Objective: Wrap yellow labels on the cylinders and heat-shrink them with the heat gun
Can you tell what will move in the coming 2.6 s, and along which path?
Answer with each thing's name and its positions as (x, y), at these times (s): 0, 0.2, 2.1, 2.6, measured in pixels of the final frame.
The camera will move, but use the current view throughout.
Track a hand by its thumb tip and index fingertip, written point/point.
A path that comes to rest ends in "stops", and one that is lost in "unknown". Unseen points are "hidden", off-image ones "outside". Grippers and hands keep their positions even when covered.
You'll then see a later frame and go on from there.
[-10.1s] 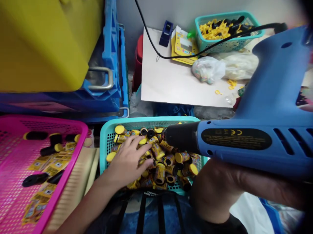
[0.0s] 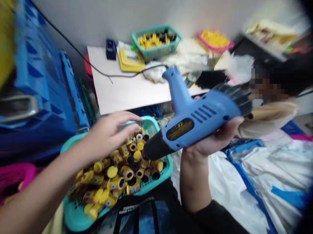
blue heat gun: (193, 122) (193, 118) (117, 89) (117, 89)
teal basket of yellow-labeled cylinders: (117, 172) (117, 172) (114, 157) (120, 156)
left hand: (138, 124)/(141, 121) (170, 120)/(169, 105) (54, 136)/(67, 132) (68, 176)/(77, 173)
right hand: (236, 120)/(220, 90) (248, 111)/(216, 86) (152, 103)/(151, 106) (150, 122)/(151, 120)

